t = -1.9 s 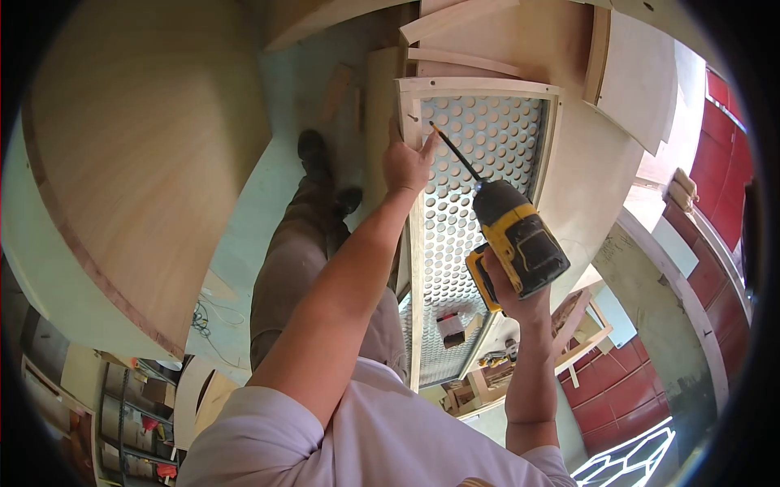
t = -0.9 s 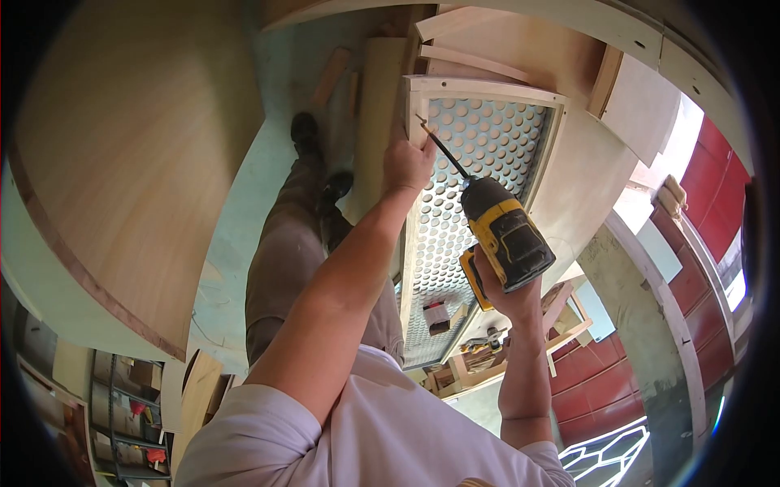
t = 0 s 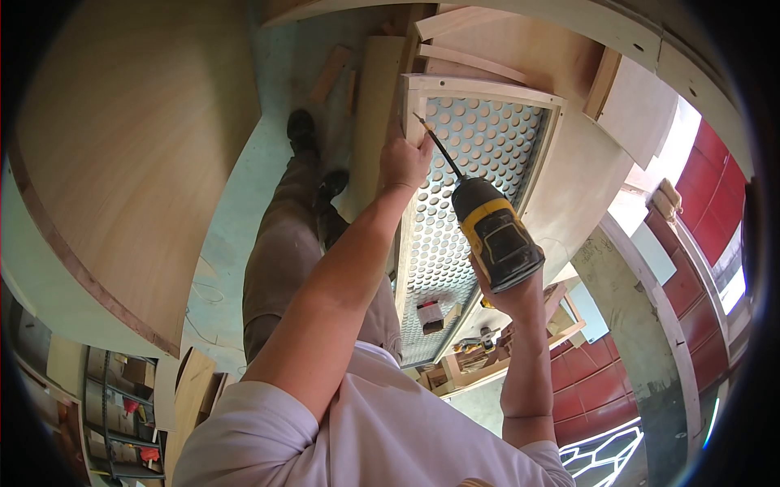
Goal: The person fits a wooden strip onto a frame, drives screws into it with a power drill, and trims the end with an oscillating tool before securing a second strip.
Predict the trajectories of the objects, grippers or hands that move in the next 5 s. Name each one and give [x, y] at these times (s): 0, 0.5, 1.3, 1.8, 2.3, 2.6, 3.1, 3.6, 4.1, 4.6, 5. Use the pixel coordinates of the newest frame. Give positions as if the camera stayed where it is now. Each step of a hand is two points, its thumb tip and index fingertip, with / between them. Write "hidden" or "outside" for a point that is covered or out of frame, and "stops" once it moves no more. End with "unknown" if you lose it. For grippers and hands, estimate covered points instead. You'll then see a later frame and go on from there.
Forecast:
yellow and black cordless drill: [495, 235] [507, 216] [501, 206] [496, 204] [479, 211] [482, 200] [482, 195] [488, 197] [492, 197] [498, 196] [503, 199]
long wooden strip: [407, 229] [403, 227] [406, 230] [407, 228] [406, 229] [406, 228] [403, 229] [400, 232] [390, 241] stops
right hand: [473, 258]/[484, 231] [484, 235]/[491, 217] [481, 227]/[486, 208] [471, 234]/[483, 198] [458, 237]/[478, 208] [462, 228]/[477, 194] [463, 225]/[476, 187] [469, 222]/[475, 192] [463, 215]/[476, 196] [473, 217]/[484, 196] [473, 220]/[484, 202]

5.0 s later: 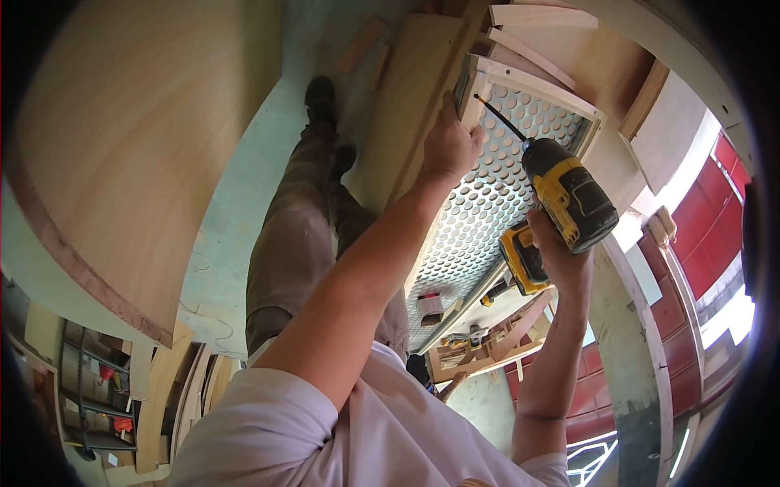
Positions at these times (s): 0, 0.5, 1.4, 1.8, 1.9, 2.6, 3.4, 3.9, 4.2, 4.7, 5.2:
yellow and black cordless drill: [563, 201] [559, 205] [559, 200] [555, 198] [556, 198] [553, 196] [555, 196] [557, 194] [555, 192] [613, 227] [578, 194]
long wooden strip: [433, 229] [434, 231] [444, 223] [446, 222] [447, 222] [447, 220] [445, 218] [453, 214] [458, 218] [450, 231] [444, 214]
left hand: [476, 127]/[447, 91] [476, 127]/[438, 85] [474, 126]/[448, 88] [473, 125]/[451, 86] [473, 123]/[450, 85] [474, 123]/[452, 86] [472, 124]/[451, 87] [475, 98]/[460, 71] [488, 78]/[473, 46] [473, 81]/[458, 60] [478, 127]/[471, 112]
right hand: [532, 217]/[541, 200] [526, 218]/[539, 203] [530, 218]/[542, 197] [532, 213]/[541, 195] [532, 213]/[542, 196] [536, 208]/[545, 191] [535, 210]/[544, 192] [538, 209]/[548, 190] [537, 210]/[549, 189] [572, 241]/[594, 215] [537, 149]/[562, 135]

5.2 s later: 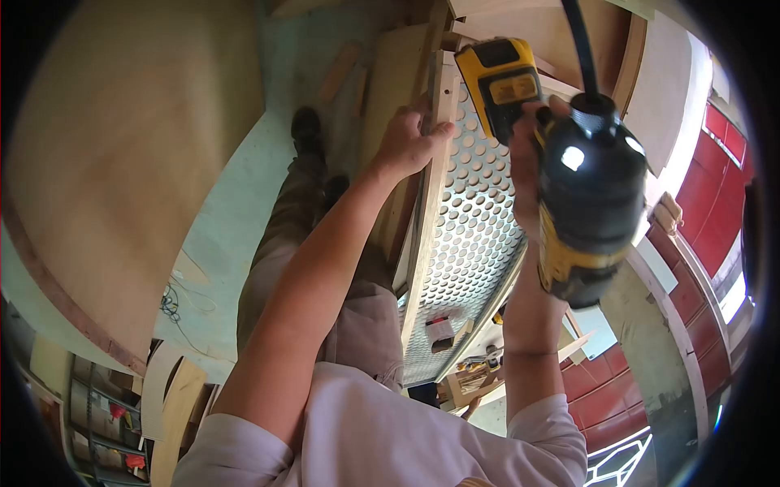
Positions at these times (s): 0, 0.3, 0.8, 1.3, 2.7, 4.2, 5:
yellow and black cordless drill: [573, 170] [571, 163] [554, 217] [533, 251] stops
long wooden strip: [428, 224] [425, 229] [433, 237] [451, 246] [428, 294] [417, 282] [422, 288]
left hand: [455, 125]/[447, 113] [455, 126]/[446, 112] [450, 90]/[424, 60] [452, 87]/[437, 81] [436, 178]/[424, 171] [426, 270]/[444, 266] [410, 267]/[427, 263]
right hand: [513, 123]/[536, 99] [504, 122]/[526, 106] [521, 197]/[540, 184] [530, 239]/[545, 231] [409, 291]/[423, 287] [415, 286]/[417, 278] [416, 288]/[419, 281]

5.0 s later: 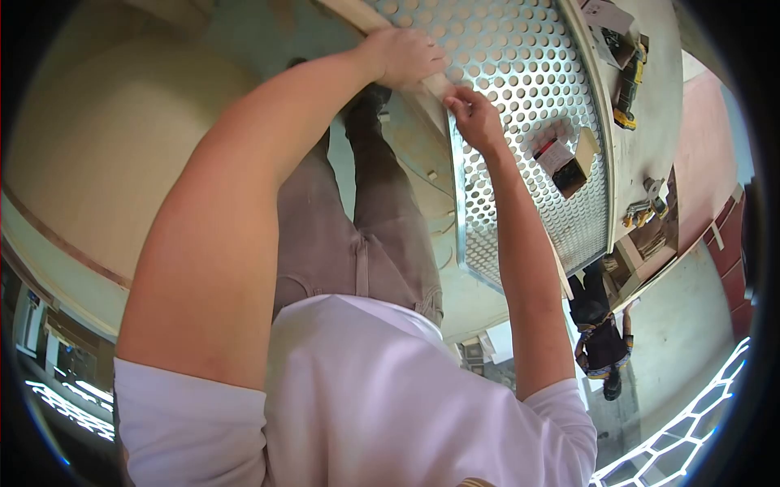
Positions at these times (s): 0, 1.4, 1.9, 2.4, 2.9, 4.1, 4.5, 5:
long wooden strip: [445, 90] [475, 121] [482, 128] [483, 128] [481, 126] [468, 110] [462, 100] [459, 96]
right hand: [448, 99]/[452, 92] [449, 109]/[464, 88] [541, 66]/[545, 66] [600, 30]/[602, 30] [600, 30]/[597, 27] unknown

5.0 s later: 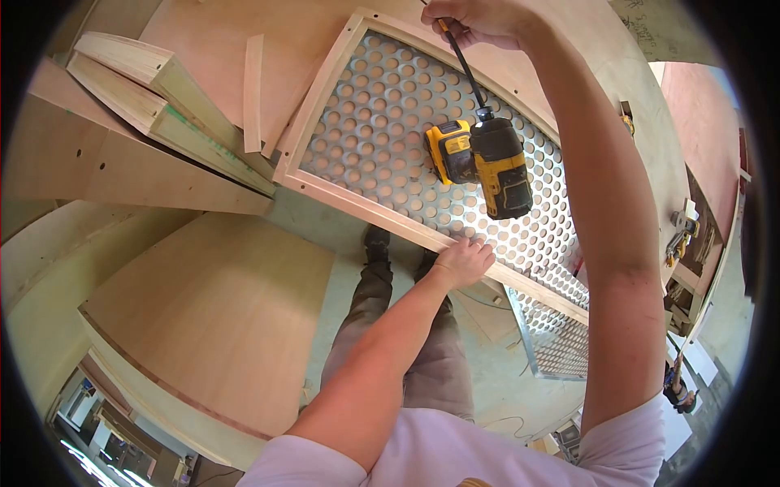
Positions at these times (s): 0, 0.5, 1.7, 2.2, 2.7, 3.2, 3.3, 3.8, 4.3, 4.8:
yellow and black cordless drill: [490, 162] [490, 162] [579, 338] [523, 380] [518, 380] [521, 375] [522, 375] [529, 373] [559, 348] [548, 375]
small dark screw: [424, 4] [430, 5] [583, 153] [523, 276] [510, 290] [508, 289] [507, 288] [512, 291] [521, 323] [499, 360]
right hand: [425, 12]/[436, 27] [474, 54]/[460, 63] [554, 329]/[563, 314] [506, 378]/[517, 362] [501, 385]/[514, 367] [503, 384]/[518, 363] [503, 384]/[518, 363] [512, 387]/[523, 365] [544, 361]/[551, 348] [532, 374]/[542, 362]

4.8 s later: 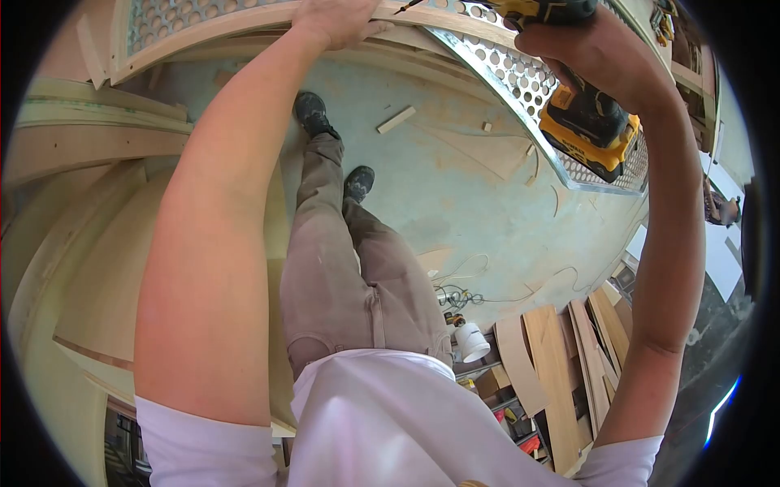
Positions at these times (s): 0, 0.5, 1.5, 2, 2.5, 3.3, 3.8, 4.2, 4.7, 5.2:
yellow and black cordless drill: [567, 49] [546, 26] [510, 35] [504, 33] [496, 34] [487, 27] [480, 31] [481, 24] [492, 26] [573, 120]
long wooden strip: [420, 15] [415, 14] [415, 5] [412, 2] outside outside outside [415, 0] [413, 8] [426, 12]
left hand: [387, 27]/[366, 4] [380, 15]/outside outside outside outside outside outside outside outside [390, 12]/outside
right hand: [529, 55]/[538, 39] [534, 58]/[536, 43] [497, 72]/[506, 33] [488, 59]/[504, 30] [486, 60]/[505, 31] [484, 57]/[500, 26] [478, 63]/[488, 25] [482, 53]/[492, 23] [502, 63]/[499, 39] [548, 150]/[551, 130]

